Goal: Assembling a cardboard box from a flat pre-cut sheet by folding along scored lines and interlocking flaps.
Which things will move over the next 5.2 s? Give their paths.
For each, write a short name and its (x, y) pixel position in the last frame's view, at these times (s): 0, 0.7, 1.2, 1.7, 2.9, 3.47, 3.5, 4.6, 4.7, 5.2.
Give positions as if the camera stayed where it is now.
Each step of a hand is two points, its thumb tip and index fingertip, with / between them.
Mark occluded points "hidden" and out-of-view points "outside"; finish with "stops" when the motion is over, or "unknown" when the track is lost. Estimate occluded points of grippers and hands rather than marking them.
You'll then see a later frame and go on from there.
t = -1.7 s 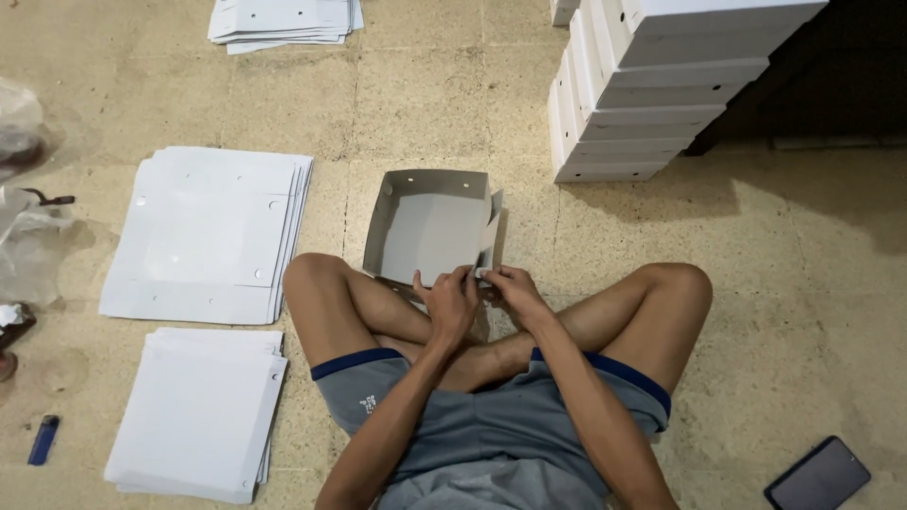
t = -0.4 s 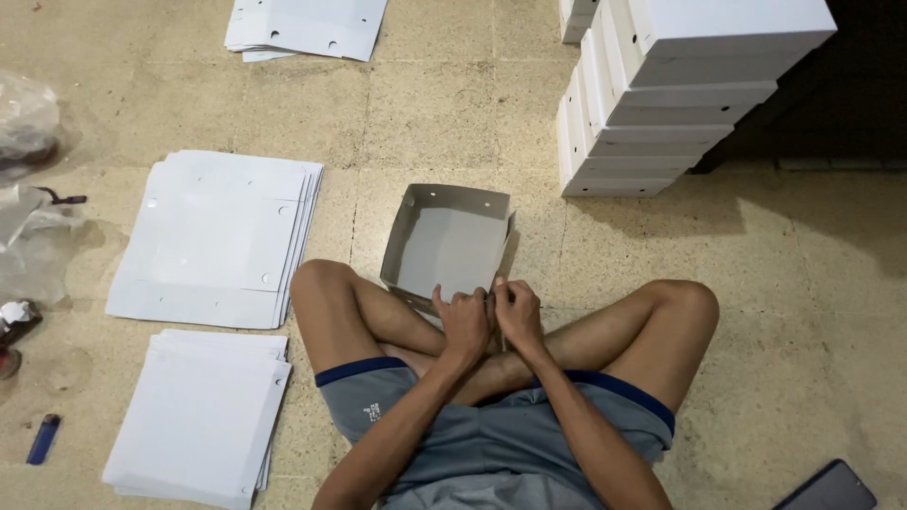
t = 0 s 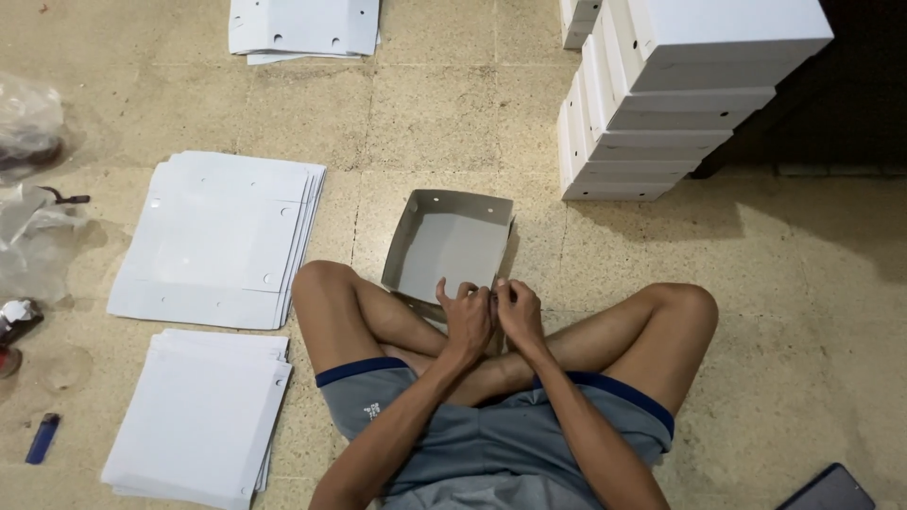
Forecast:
deep cardboard box with grey interior: (449, 251) (476, 268) (478, 262) (479, 261) (481, 268) (476, 266) (476, 266) (474, 270) (476, 273) (477, 279)
left hand: (489, 296)/(489, 302) (525, 318)/(517, 319) (520, 223)/(510, 227) (524, 218)/(522, 224) (529, 228)/(529, 229) (528, 234)/(529, 230) (528, 234)/(530, 230) (430, 239)/(424, 229) (426, 240)/(426, 235) (429, 233)/(427, 246)
right hand: (503, 279)/(495, 296) (534, 233)/(540, 227) (538, 220)/(535, 215) (540, 232)/(546, 218) (535, 231)/(532, 241) (539, 228)/(534, 236) (540, 226)/(533, 236) (524, 227)/(528, 236) (529, 230)/(532, 238) (530, 247)/(536, 252)

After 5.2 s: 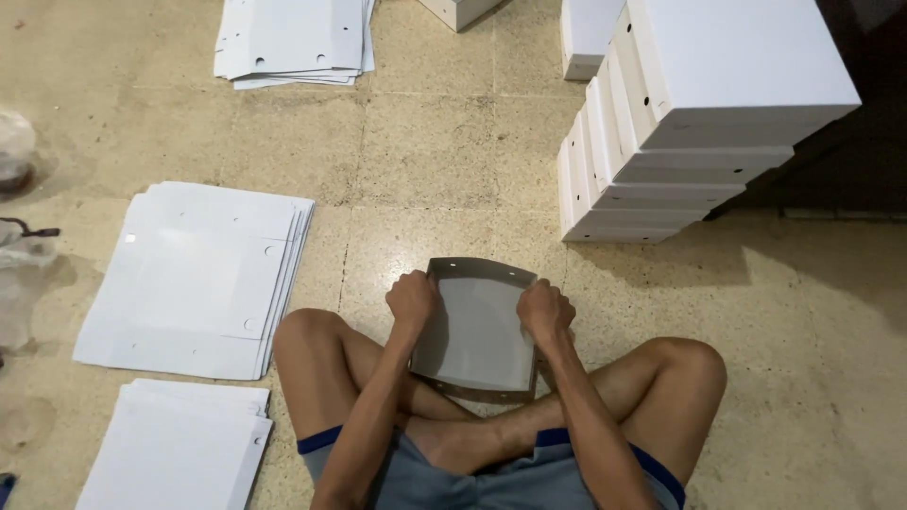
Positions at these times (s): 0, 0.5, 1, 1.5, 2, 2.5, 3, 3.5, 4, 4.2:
deep cardboard box with grey interior: (476, 327) (478, 327) (478, 327) (482, 326) (481, 333) (482, 332) (481, 334) (481, 332) (484, 263) (475, 249)
left hand: (426, 278)/(424, 292) (424, 283)/(425, 296) (423, 286)/(425, 299) (430, 270)/(441, 261) (438, 277)/(441, 271) (437, 278)/(440, 272) (436, 277)/(441, 274) (435, 275)/(439, 269) (420, 265)/(404, 265) (456, 271)/(425, 254)
right hand: (532, 294)/(538, 297) (533, 294)/(535, 291) (529, 293)/(531, 296) (531, 280)/(517, 258) (528, 288)/(518, 276) (530, 287)/(520, 276) (528, 289)/(519, 276) (530, 288)/(520, 275) (536, 263)/(550, 260) (509, 269)/(531, 262)

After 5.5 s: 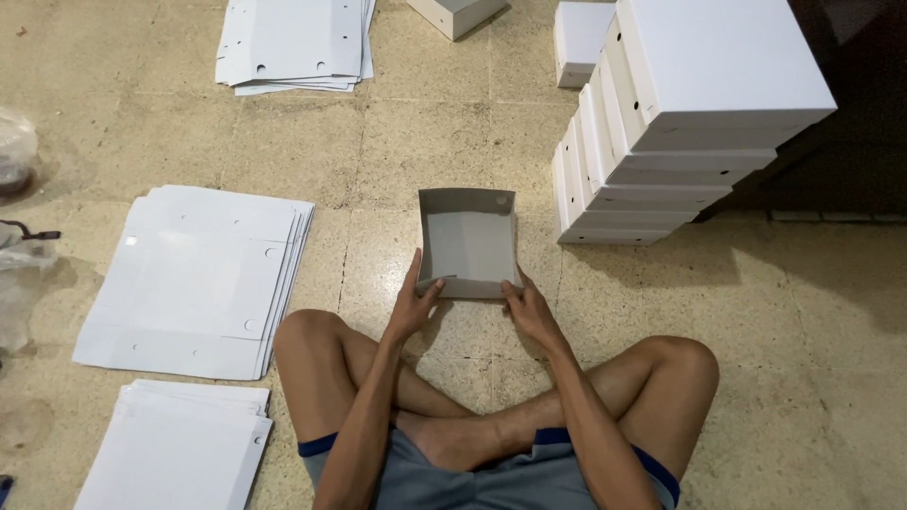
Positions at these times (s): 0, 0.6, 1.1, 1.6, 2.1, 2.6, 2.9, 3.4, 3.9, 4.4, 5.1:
deep cardboard box with grey interior: (468, 245) (476, 230) stops
white and grey cardboard lid sheet: (173, 456) (173, 456) (173, 456) (173, 456) (173, 456) (173, 456) (181, 490) (179, 495) (164, 499) (359, 352) (608, 300)
left hand: (447, 282)/(421, 250) (435, 276)/(420, 262) (426, 291)/(409, 276) outside outside outside outside outside outside outside (415, 318)/(404, 291)
right hand: (505, 283)/(517, 264) (507, 276)/(527, 262) (515, 289)/(529, 271) (506, 323)/(533, 327) (254, 464)/(256, 446) (215, 495)/(230, 440) (214, 489)/(230, 446) (221, 474)/(230, 445) (184, 484)/(191, 463) (434, 362)/(424, 367) (652, 368)/(653, 339)

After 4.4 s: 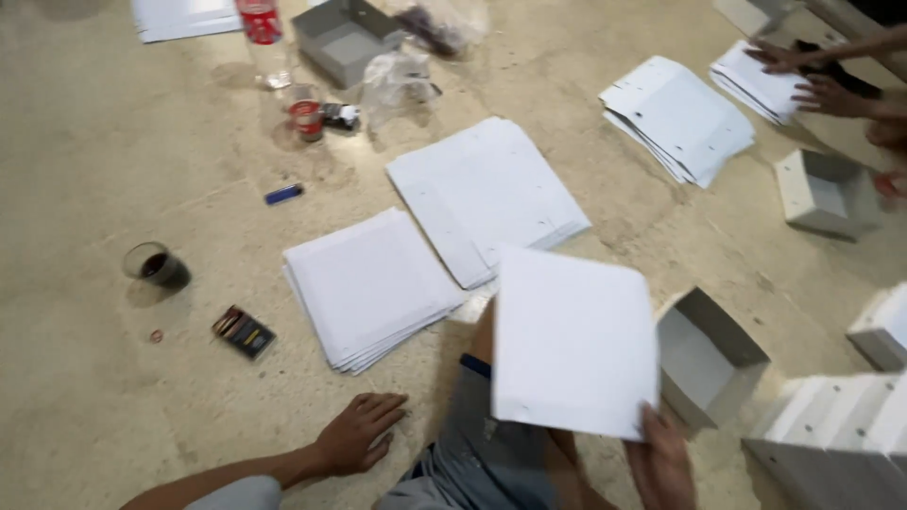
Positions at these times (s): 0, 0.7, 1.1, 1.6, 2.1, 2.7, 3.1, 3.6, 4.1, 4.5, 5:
deep cardboard box with grey interior: (701, 358) (701, 358) (708, 354) (679, 274) (687, 276) stops
white and grey cardboard lid sheet: (575, 344) outside outside (658, 413) (666, 407) (652, 417) (649, 412) (650, 408) stops
left hand: (390, 438)/(404, 409) (654, 370)/(666, 346) (670, 354)/(671, 348) (644, 290)/(647, 288) (635, 305)/(621, 284) (631, 362)/(634, 340) (688, 400)/(700, 379) (730, 408)/(736, 409) (743, 413)/(738, 411) (745, 421)/(743, 417) (745, 425)/(747, 425)
right hand: (650, 412)/(624, 405) outside outside (676, 506)/(666, 468) (675, 488)/(667, 471) (722, 451)/(734, 456) (729, 452)/(725, 456) (741, 456)/(730, 454) (740, 450)/(733, 448) (728, 444)/(725, 441) (748, 437)/(737, 431)

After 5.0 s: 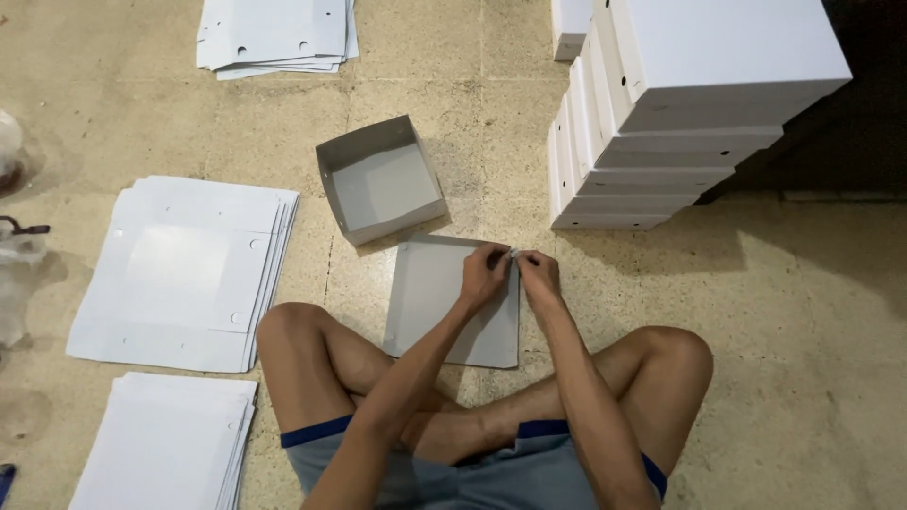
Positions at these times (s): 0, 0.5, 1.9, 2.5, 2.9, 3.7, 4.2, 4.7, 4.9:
white and grey cardboard lid sheet: (453, 302) (456, 302) (457, 303) (456, 304) (453, 302) (458, 308) (457, 306) (447, 291) (440, 284)
left hand: (507, 255)/(510, 252) (511, 259)/(511, 255) (511, 259)/(514, 255) (512, 259)/(514, 254) (511, 264)/(516, 253) (494, 313)/(500, 303) (513, 370)/(504, 352) (502, 341)/(497, 343) (497, 324)/(492, 329)
right hand: (521, 257)/(516, 257) (522, 258)/(515, 257) (521, 256)/(516, 255) (520, 256)/(516, 255) (520, 257)/(516, 257) (519, 260)/(518, 270) (515, 262)/(519, 268) (507, 266)/(513, 267) (500, 300)/(508, 298)

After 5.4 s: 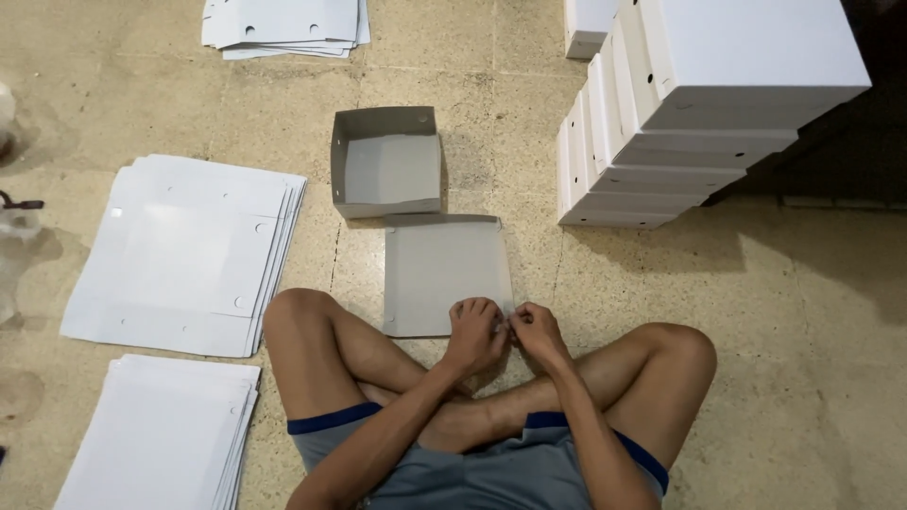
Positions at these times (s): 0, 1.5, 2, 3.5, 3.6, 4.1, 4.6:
left hand: (502, 326)/(500, 323) (487, 304)/(491, 300) (488, 308)/(492, 302) (489, 322)/(492, 316) (489, 325)/(493, 318) (477, 303)/(476, 289) (411, 286)/(396, 271)
right hand: (513, 319)/(511, 322) (498, 299)/(494, 306) (496, 302)/(494, 308) (497, 311)/(500, 325) (497, 314)/(500, 330) (505, 321)/(512, 333) (510, 322)/(514, 335)

